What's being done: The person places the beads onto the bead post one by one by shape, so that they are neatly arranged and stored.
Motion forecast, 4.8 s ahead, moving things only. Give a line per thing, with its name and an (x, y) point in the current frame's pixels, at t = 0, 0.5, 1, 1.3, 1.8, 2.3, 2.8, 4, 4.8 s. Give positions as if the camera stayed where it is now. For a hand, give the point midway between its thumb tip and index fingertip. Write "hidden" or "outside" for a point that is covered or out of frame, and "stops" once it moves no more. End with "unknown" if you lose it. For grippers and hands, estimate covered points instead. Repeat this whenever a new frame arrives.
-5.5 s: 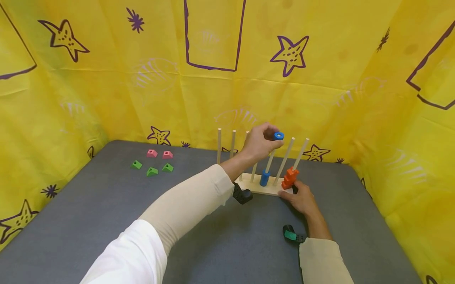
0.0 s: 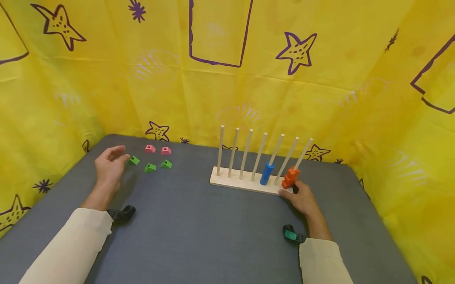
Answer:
green triangular bead: (134, 160) (134, 160) (137, 161) (137, 159) (145, 142) (164, 129) (183, 124) (250, 125) (253, 131)
left hand: (122, 151) (124, 154) (129, 161) (130, 160) (139, 141) (158, 129) (177, 124) (245, 124) (251, 128)

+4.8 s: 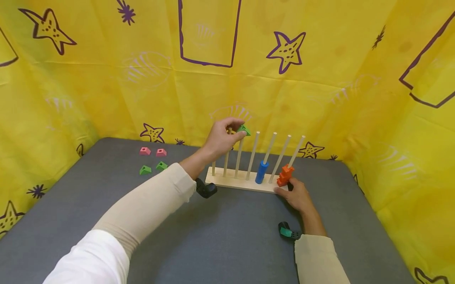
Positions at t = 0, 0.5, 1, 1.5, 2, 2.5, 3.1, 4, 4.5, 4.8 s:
green triangular bead: (244, 130) (241, 139) (238, 151) (238, 157) (237, 164) (236, 171) (236, 177) stops
left hand: (243, 127) (239, 131) (237, 146) (236, 156) (235, 163) (234, 171) (231, 170) (198, 160) (169, 155) (161, 154)

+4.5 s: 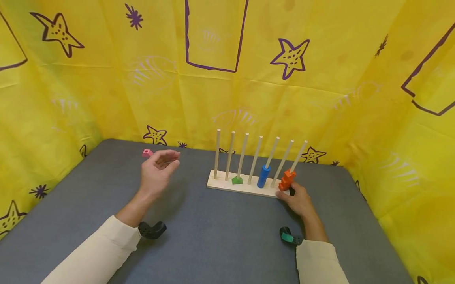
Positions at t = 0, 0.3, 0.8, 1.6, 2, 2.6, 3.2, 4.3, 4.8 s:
green triangular bead: (148, 171) (148, 171) (148, 171) (148, 171) (147, 171) (149, 175) (156, 164) (191, 135) (213, 130)
left hand: (173, 158) (164, 156) (147, 155) (140, 165) (142, 170) (143, 175) (151, 164) (186, 130) (211, 127)

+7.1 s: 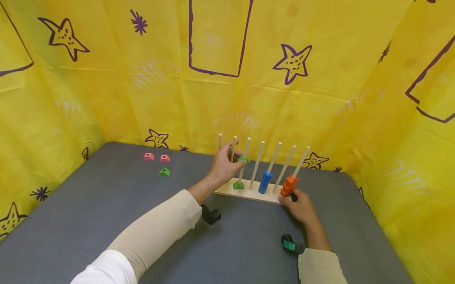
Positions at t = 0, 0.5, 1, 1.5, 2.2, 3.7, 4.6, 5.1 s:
green triangular bead: (244, 159) (241, 169) (241, 176) (240, 182) stops
green triangular bead: (165, 171) (165, 171) (165, 171) (165, 171) (165, 171) (165, 171) (166, 171) (174, 160)
left hand: (241, 152) (239, 164) (238, 171) (235, 176) (220, 177) (160, 167) (165, 170) (174, 157)

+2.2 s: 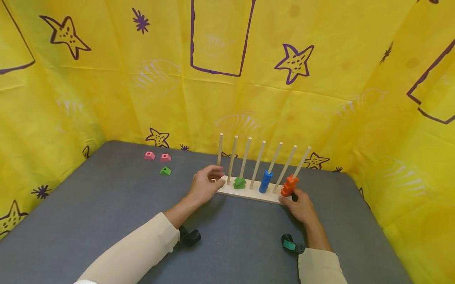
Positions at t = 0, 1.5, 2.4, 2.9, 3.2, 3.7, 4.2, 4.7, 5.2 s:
green triangular bead: (166, 170) (166, 170) (167, 170) (175, 159) (185, 150) (204, 139) (230, 133) (248, 134) (250, 138)
left hand: (221, 176) (160, 166) (166, 169) (175, 156) (184, 148) (202, 138) (228, 131) (248, 133) (252, 135)

